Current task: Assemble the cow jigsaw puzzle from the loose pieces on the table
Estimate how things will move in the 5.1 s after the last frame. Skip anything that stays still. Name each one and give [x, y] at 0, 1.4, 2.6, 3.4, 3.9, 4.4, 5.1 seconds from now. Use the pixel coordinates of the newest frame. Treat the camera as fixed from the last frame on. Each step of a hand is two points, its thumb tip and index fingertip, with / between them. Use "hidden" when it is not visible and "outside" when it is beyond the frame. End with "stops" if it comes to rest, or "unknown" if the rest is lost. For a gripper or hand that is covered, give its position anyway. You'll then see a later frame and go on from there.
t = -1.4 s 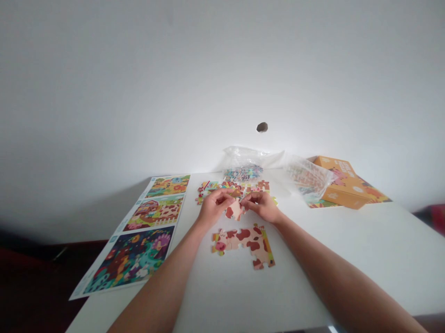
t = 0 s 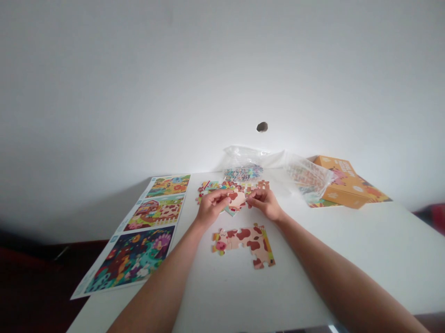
pink puzzle piece with brown cow spots: [237, 200] [244, 210] [259, 197] [244, 243] [243, 244] stops
partly assembled cow puzzle section: [248, 242] [248, 242] [248, 232] [243, 230] stops
left hand: [231, 199]/[233, 193] [237, 208]/[239, 202] [236, 227]/[246, 222] [233, 226]/[242, 220] [236, 232]/[242, 221] stops
right hand: [247, 199]/[248, 203] [253, 219]/[249, 197] [264, 204]/[267, 190] [251, 258]/[242, 241] [249, 263]/[239, 243] [246, 266]/[236, 243] [245, 268]/[235, 244]

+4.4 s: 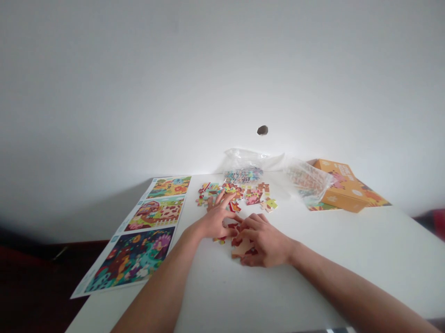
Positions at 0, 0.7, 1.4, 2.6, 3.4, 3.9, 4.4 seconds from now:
pink puzzle piece with brown cow spots: [241, 248] [242, 249] [240, 250] [240, 252] [243, 257] stops
partly assembled cow puzzle section: [241, 232] [241, 232] [241, 232] [243, 236] [247, 245] stops
left hand: [234, 234]/[240, 224] [234, 233]/[240, 224] [238, 235]/[242, 224] [239, 235]/[242, 226] [225, 207]/[229, 204] [233, 217]/[231, 205] [231, 214]/[231, 204]
right hand: [244, 268]/[235, 245] [244, 270]/[234, 246] [254, 247]/[250, 241] [253, 253]/[241, 252] [254, 271]/[242, 245] [253, 253]/[246, 234] [269, 209]/[268, 201]

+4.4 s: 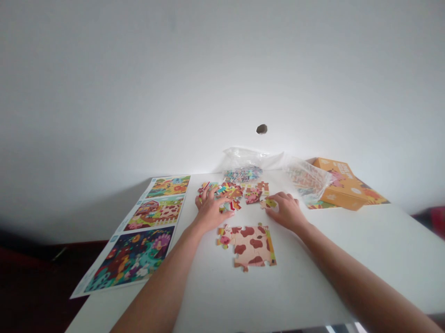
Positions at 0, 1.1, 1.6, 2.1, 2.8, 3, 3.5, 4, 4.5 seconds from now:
left hand: [231, 213]/[230, 203] [228, 207]/[230, 201] [228, 207]/[227, 208] [233, 222]/[232, 222] [232, 213]/[235, 208] stops
right hand: [269, 208]/[268, 200] [269, 207]/[267, 198] [258, 216]/[257, 200] [257, 240]/[252, 230] [266, 206]/[262, 195] [258, 212]/[252, 197] [269, 210]/[264, 195] [263, 206]/[272, 197] [268, 211]/[263, 193]

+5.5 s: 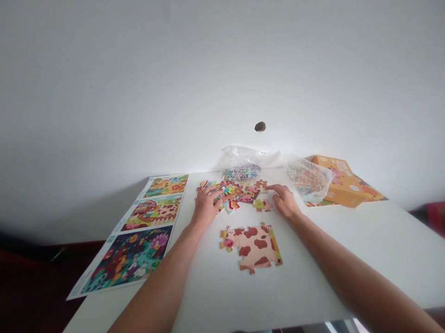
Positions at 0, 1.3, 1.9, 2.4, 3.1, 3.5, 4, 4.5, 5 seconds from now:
left hand: [220, 198]/[223, 191] [214, 195]/[212, 190] [227, 205]/[227, 192] [230, 209]/[230, 191] [230, 211]/[230, 194] [230, 210]/[229, 194] [218, 198]/[211, 189] [230, 207]/[229, 192] [231, 207]/[231, 195]
right hand: [276, 198]/[265, 188] [263, 186]/[254, 182] [254, 200]/[241, 194] [252, 201]/[241, 192] [250, 201]/[240, 195] [251, 198]/[245, 190] [256, 192]/[253, 186] [256, 193]/[253, 187] [242, 201]/[243, 193]

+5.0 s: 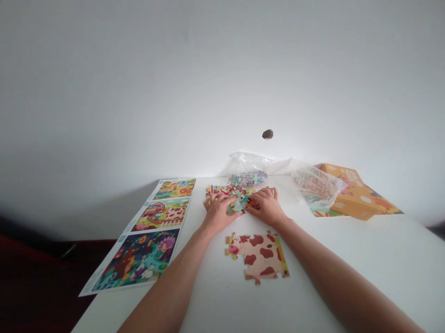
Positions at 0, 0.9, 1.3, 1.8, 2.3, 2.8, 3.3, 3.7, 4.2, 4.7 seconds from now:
light turquoise puzzle piece: [236, 205] [227, 200] hidden hidden hidden hidden hidden [233, 200] [231, 206] [232, 201]
left hand: [237, 213]/[237, 200] [226, 203]/[226, 194] [238, 214]/[241, 203] [237, 215]/[241, 205] [240, 209]/[241, 196] [231, 201]/[234, 194] [235, 208]/[236, 202] [231, 205]/[229, 192] [237, 214]/[237, 200] [229, 205]/[229, 196]
right hand: [248, 207]/[249, 199] [257, 198]/[258, 195] [258, 197]/[258, 195] [267, 197]/[262, 192] [259, 208]/[248, 194] [259, 208]/[248, 195] [257, 202]/[253, 199] [260, 199]/[259, 193] [265, 198]/[258, 194] [274, 198]/[265, 192]

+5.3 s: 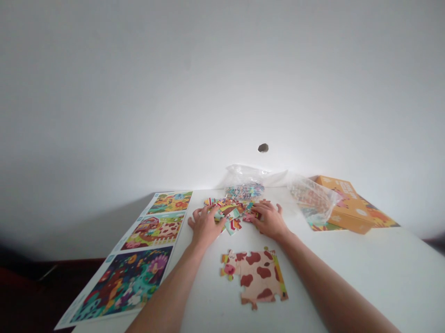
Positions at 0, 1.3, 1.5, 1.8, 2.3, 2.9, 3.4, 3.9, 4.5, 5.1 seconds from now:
yellow-green puzzle piece: [261, 227] [261, 227] [261, 227] [261, 227] [261, 227] [261, 227] [261, 227] [262, 225] [256, 217] [244, 222]
left hand: [222, 218]/[220, 208] [224, 220]/[227, 212] [227, 221]/[229, 218] [235, 232]/[235, 217] [227, 228]/[230, 213] [225, 221]/[226, 209] [222, 217]/[221, 208] [225, 216]/[226, 212] [231, 231]/[236, 216] [239, 228]/[243, 212]
right hand: [251, 217]/[250, 211] [240, 234]/[236, 221] [243, 227]/[241, 218] [255, 219]/[248, 212] [251, 221]/[249, 211] [251, 220]/[246, 211] [264, 214]/[253, 206] [265, 229]/[261, 215] [263, 221]/[254, 210] [247, 222]/[247, 216]

